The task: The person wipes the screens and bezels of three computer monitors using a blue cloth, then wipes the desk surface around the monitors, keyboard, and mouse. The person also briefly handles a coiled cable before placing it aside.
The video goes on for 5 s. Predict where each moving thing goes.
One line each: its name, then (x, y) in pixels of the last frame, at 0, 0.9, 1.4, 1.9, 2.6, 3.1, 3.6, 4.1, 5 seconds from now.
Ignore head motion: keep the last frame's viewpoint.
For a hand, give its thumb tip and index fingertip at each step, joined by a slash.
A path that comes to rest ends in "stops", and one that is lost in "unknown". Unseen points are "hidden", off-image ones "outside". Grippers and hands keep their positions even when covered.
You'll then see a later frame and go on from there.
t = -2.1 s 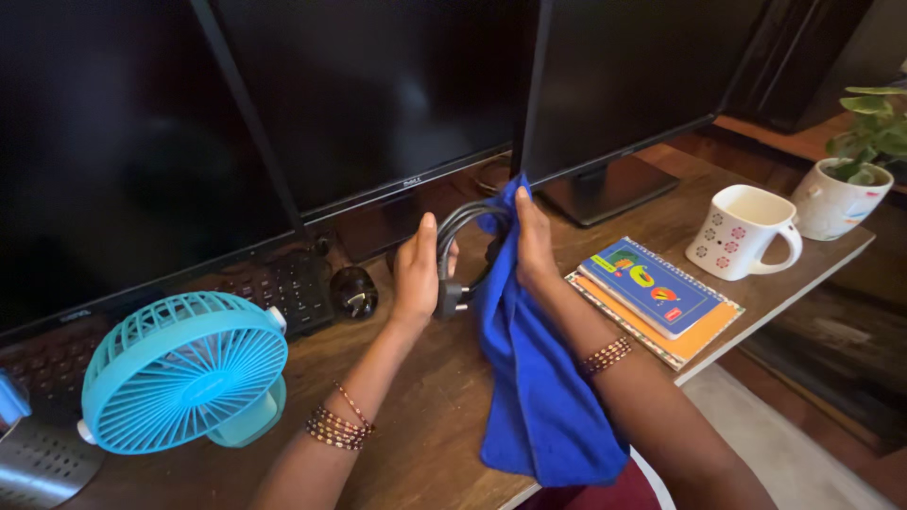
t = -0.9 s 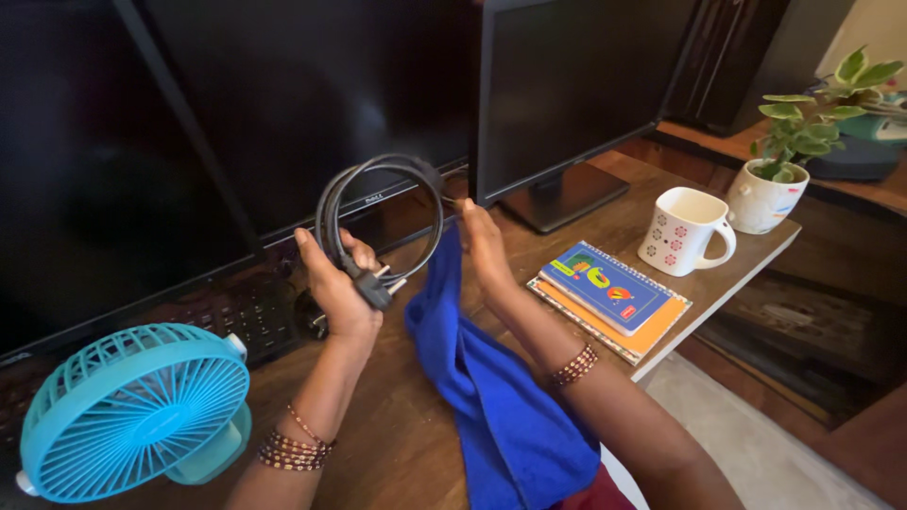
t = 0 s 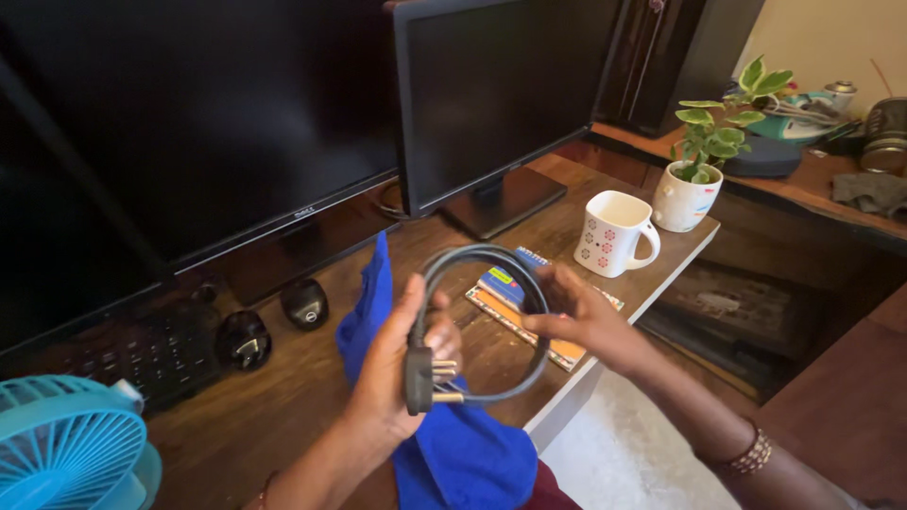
coiled black power cable: (478, 326) (526, 230) (498, 192) (504, 191) (550, 169) (554, 160) (558, 169) (563, 176) (563, 176)
blue cloth: (432, 418) (432, 418) (432, 418) (432, 418) (432, 418) (432, 418) (432, 418) (432, 418) (447, 431)
left hand: (406, 287)/(441, 305) (415, 228)/(451, 245) (426, 234)/(451, 250) (438, 237)/(455, 251) (442, 240)/(458, 253) (444, 241)/(458, 254) (445, 243)/(459, 256) (448, 245)/(460, 258) (395, 209)/(394, 214)
right hand: (525, 323)/(523, 285) (587, 264)/(580, 269) (536, 208)/(534, 212) (535, 206)/(535, 210) (552, 168)/(558, 175) (558, 156)/(564, 168) (566, 171)/(590, 195) (533, 180)/(571, 164) (380, 370)/(348, 343)

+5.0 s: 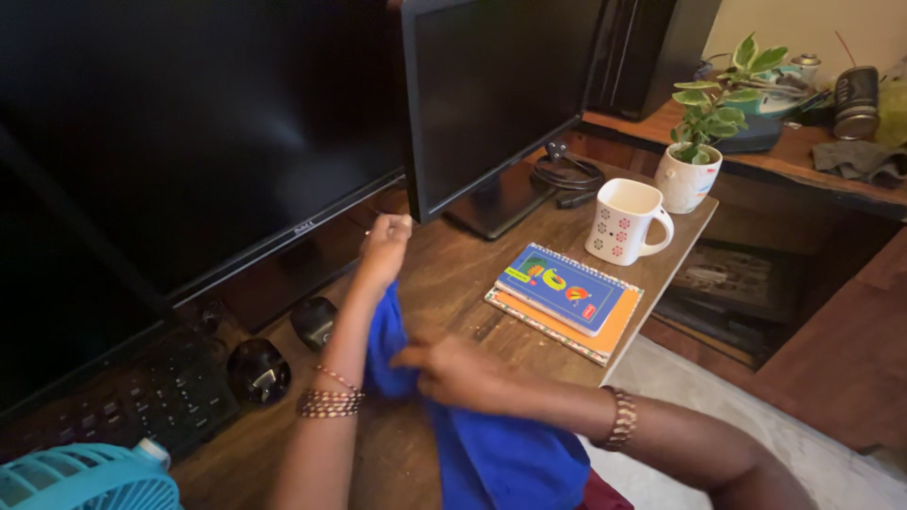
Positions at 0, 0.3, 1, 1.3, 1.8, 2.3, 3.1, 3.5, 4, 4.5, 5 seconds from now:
blue cloth: (475, 432) (469, 164) (428, 208) (476, 176) (495, 35) (565, 19) (674, 359) (659, 353) (653, 342) (651, 360) (742, 314)
left hand: (408, 216)/(404, 220) (316, 166)/(339, 167) (366, 115)/(353, 53) (459, 114)/(442, 49) (411, 97)/(368, 73) (424, 140)/(381, 127) (506, 374)/(471, 321) (504, 406)/(470, 344) (505, 381)/(470, 334) (514, 409)/(478, 358) (518, 364)/(489, 313)
right hand: (423, 385)/(386, 362) (517, 161)/(518, 113) (436, 198)/(439, 142) (473, 140)/(509, 68) (493, 28)/outside outside (705, 361)/(682, 334) (675, 340)/(656, 323) (665, 340)/(645, 321) (664, 346)/(645, 328) (752, 292)/(739, 261)

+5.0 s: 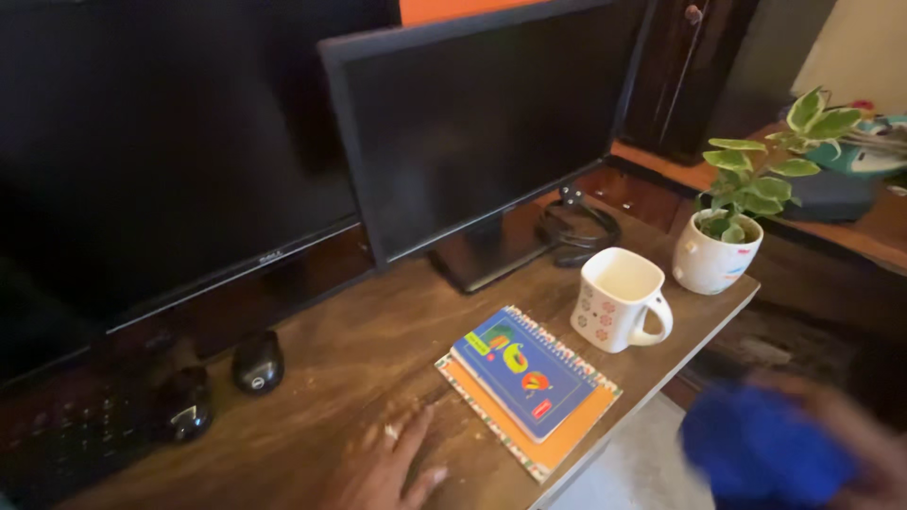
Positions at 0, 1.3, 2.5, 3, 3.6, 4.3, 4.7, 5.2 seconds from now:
blue cloth: (758, 446) (485, 29) (627, 48) (592, 51) (392, 46) (325, 52) (425, 46) (491, 37)
left hand: (444, 469)/(429, 397) (343, 108)/(299, 70) (336, 108)/(293, 70) (336, 109)/(295, 69) (328, 109)/(285, 73) (333, 113)/(289, 78) stops
right hand: (762, 433)/(752, 387) (501, 44)/outside (631, 20)/outside (595, 20)/outside (406, 79)/outside (361, 84)/(296, 11) (442, 59)/outside (506, 46)/outside

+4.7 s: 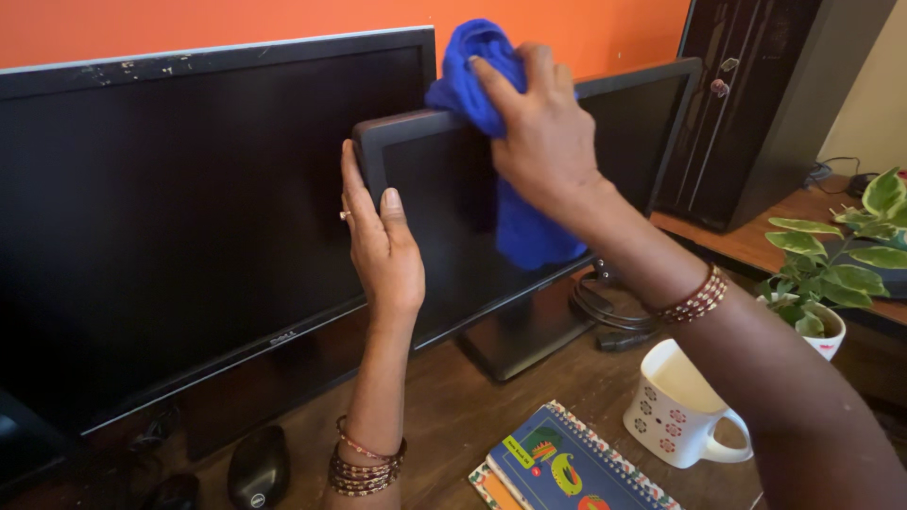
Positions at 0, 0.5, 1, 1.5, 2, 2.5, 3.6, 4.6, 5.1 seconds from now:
blue cloth: (493, 120) (556, 109) (607, 133) (649, 140) (662, 161) (640, 224) (627, 295) (573, 363) (538, 426)
left hand: (390, 190)/(346, 146) (388, 188)/(344, 148) (391, 189)/(344, 147) (394, 189)/(348, 149) (393, 188)/(345, 150) (393, 189)/(345, 149) (395, 190)/(350, 149) (397, 184)/(359, 141) (400, 189)/(367, 142)
right hand: (509, 133)/(476, 58) (571, 118)/(554, 50) (625, 107)/(612, 44) (669, 103)/(674, 36) (676, 126)/(723, 81) (644, 185)/(691, 157) (609, 264)/(609, 264) (525, 327)/(540, 320) (516, 410)/(472, 384)

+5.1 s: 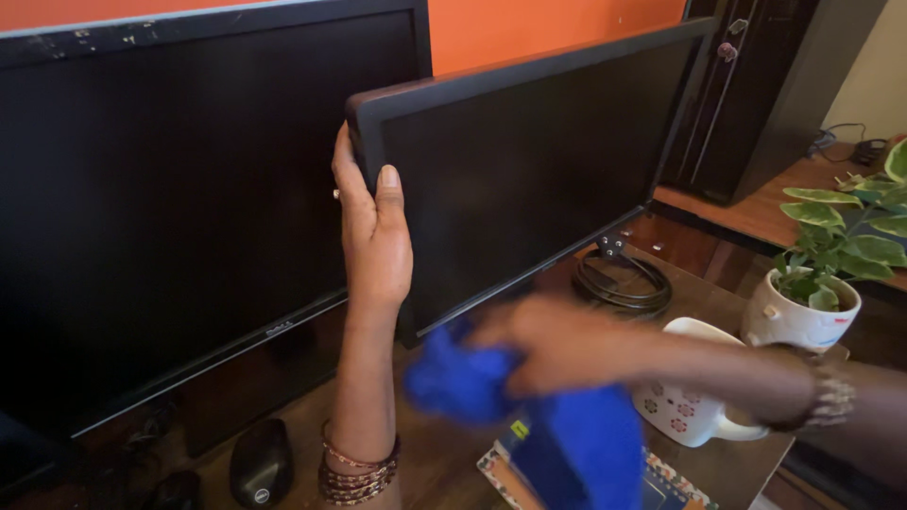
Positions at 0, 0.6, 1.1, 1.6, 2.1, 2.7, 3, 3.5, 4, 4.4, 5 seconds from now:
blue cloth: (539, 411) (621, 172) (463, 302) (615, 240) (575, 113) (357, 189) (378, 268) (417, 330) (346, 107) (389, 255) (411, 300)
left hand: (388, 167)/(351, 116) (389, 161)/(351, 115) (387, 168)/(350, 122) (381, 168)/(344, 126) (362, 218)/(371, 205) (337, 267)/(389, 257) (328, 270)/(400, 288) (331, 300)/(397, 301) (341, 294)/(412, 305) stops
right hand: (516, 395)/(470, 370) (607, 177)/(672, 123) (506, 334)/(475, 274) (626, 216)/(635, 174) (604, 112)/(598, 14) (383, 216)/(319, 198) (388, 300)/(342, 276) (414, 370)/(366, 357) (373, 127)/(318, 101) (408, 293)/(357, 273) (430, 344)/(384, 329)

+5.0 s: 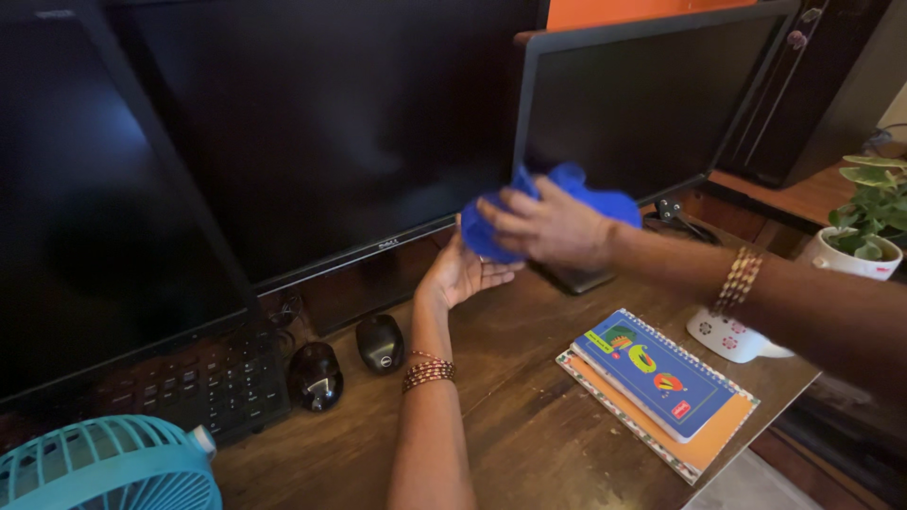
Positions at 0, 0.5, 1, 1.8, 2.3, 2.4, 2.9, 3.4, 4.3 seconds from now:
blue cloth: (524, 215) (519, 86) (523, 215) (514, 155) (518, 88) (511, 113) (521, 234) (519, 216) (588, 108)
left hand: (456, 215)/(509, 238) (459, 216)/(509, 237) (458, 217)/(507, 236) (459, 215)/(507, 235) (460, 216)/(507, 237) (459, 215)/(509, 237) (455, 217)/(497, 234) (444, 202)/(483, 209) (533, 157)/(493, 140)
right hand: (537, 252)/(500, 238) (531, 113)/(501, 96) (533, 256)/(496, 232) (536, 183)/(491, 171) (527, 114)/(501, 98) (530, 150)/(496, 129) (529, 274)/(492, 260) (530, 251)/(490, 234) (578, 55)/outside

